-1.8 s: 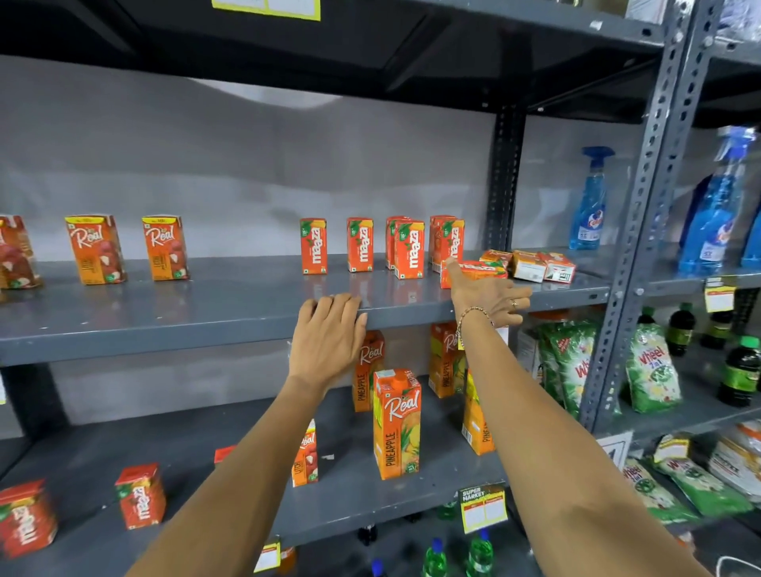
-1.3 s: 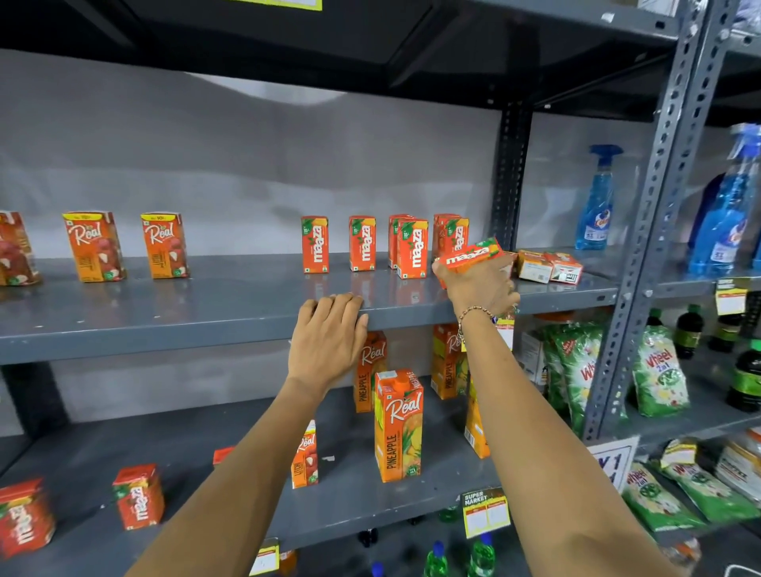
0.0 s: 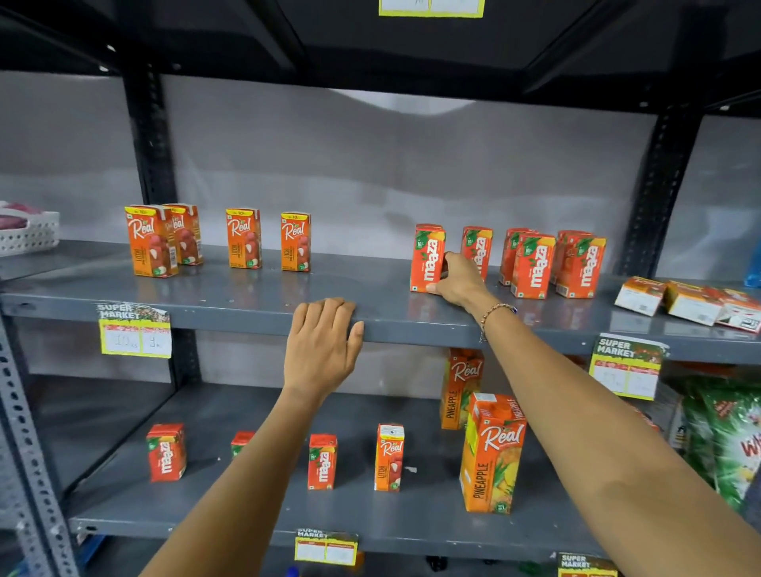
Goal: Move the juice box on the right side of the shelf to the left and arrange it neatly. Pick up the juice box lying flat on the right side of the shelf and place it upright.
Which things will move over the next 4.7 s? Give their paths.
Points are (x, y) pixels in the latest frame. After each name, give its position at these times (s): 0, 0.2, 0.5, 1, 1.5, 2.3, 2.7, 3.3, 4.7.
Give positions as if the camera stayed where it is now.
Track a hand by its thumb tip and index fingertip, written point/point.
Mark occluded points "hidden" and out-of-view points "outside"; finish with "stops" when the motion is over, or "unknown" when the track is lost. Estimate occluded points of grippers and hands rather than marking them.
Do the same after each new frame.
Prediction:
small red Maaza juice box: (737, 309) (737, 309) (737, 309) (737, 309) (737, 308) (735, 307) (753, 303) (581, 255) (479, 264)
left hand: (358, 315)/(343, 313) (357, 318)/(343, 314) (359, 318)/(346, 315) (391, 318)/(383, 313) (577, 339)/(552, 330) (574, 339)/(549, 322) (574, 341)/(549, 325) (454, 326)/(438, 315) (401, 321)/(381, 317)
right hand: (417, 285)/(434, 263) (417, 286)/(434, 264) (419, 286)/(435, 264) (525, 288)/(512, 277) (730, 287)/(731, 297) (729, 302)/(756, 302) (755, 310)/(750, 302) (562, 296)/(558, 278) (478, 293)/(491, 280)

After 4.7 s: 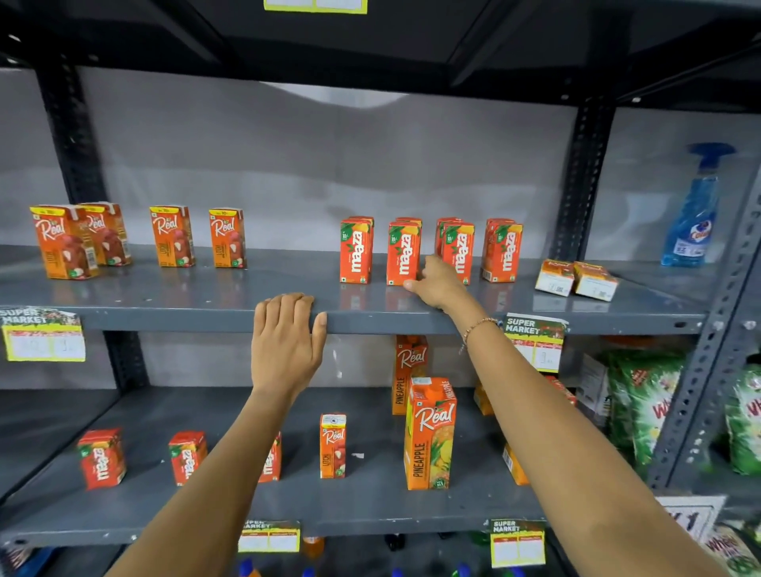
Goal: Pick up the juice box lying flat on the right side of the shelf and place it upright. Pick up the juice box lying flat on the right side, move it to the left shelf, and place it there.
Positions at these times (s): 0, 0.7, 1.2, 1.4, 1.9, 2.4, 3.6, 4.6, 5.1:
small orange Real juice box: (594, 281) (598, 283) (597, 261) (598, 263) (435, 228) (147, 234) (136, 248) stops
small orange Real juice box: (555, 277) (555, 277) (555, 277) (555, 277) (555, 277) (555, 277) (555, 277) (550, 263) (541, 253)
left hand: (319, 312)/(305, 309) (476, 323)/(459, 311) (477, 322)/(459, 310) (476, 322)/(456, 310) (265, 320)/(250, 307) (44, 308)/(46, 304) (336, 309)/(337, 306) (381, 312)/(373, 303) (370, 330)/(363, 306)
right hand: (400, 281)/(415, 268) (608, 257)/(613, 283) (584, 283)/(609, 276) (582, 286)/(615, 277) (406, 258)/(416, 255) (104, 266)/(152, 253) (461, 273)/(459, 267) (540, 271)/(563, 265) (514, 270)/(536, 272)

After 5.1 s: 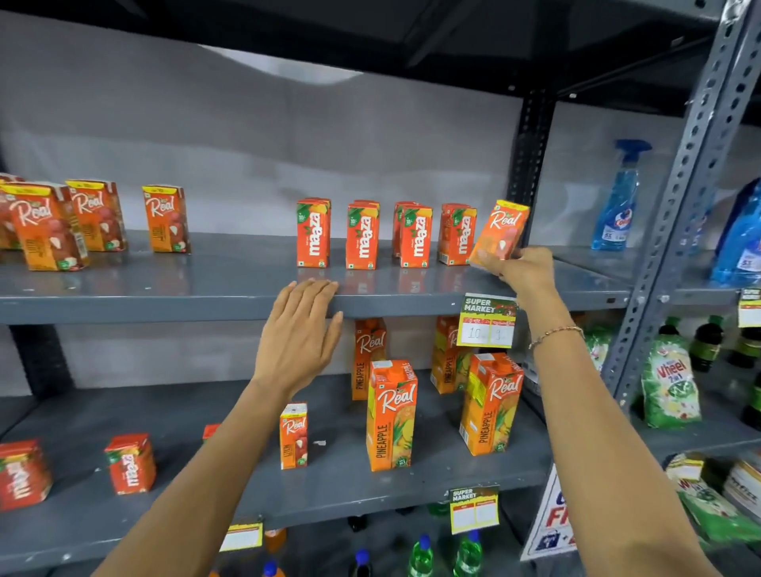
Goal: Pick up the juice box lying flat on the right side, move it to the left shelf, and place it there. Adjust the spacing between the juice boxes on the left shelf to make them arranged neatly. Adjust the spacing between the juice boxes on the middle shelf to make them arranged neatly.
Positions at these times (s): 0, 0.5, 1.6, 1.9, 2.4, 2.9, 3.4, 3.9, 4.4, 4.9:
small orange Real juice box: (45, 226) (45, 226) (72, 216) (75, 217) (79, 214) (77, 215) (77, 216) (72, 222) stops
small orange Real juice box: (499, 236) (201, 215) (153, 222) (150, 222) (151, 221) (150, 221) stops
left hand: (336, 314)/(327, 289) (64, 292)/(56, 284) (94, 250)/(43, 224) (96, 247)/(46, 221) (101, 247)/(59, 224) (98, 245)/(55, 225) (99, 246)/(58, 228) (114, 219)/(92, 224) (320, 254)/(291, 233) (337, 248)/(302, 230)
right hand: (475, 252)/(494, 253) (165, 257)/(208, 234) (117, 253)/(172, 226) (113, 252)/(170, 224) (112, 251)/(171, 224) (114, 253)/(172, 224) (109, 254)/(167, 223) (215, 250)/(214, 251) (335, 248)/(385, 237) (351, 248)/(389, 235)

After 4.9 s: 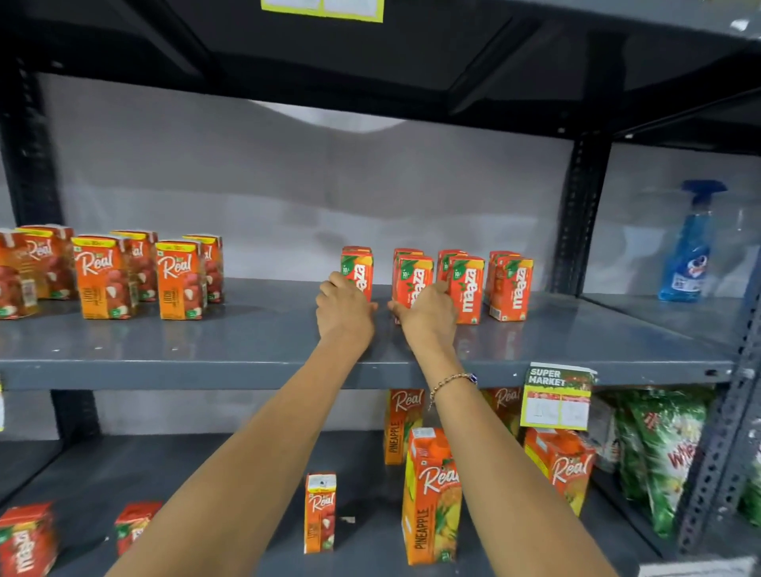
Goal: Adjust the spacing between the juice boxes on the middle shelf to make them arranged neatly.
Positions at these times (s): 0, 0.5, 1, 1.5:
left hand: (373, 302)/(337, 282) (374, 307)/(338, 279) (375, 308)/(340, 279) (360, 316)/(328, 290)
right hand: (390, 303)/(432, 288) (392, 301)/(435, 283) (391, 301)/(433, 282) (399, 315)/(420, 313)

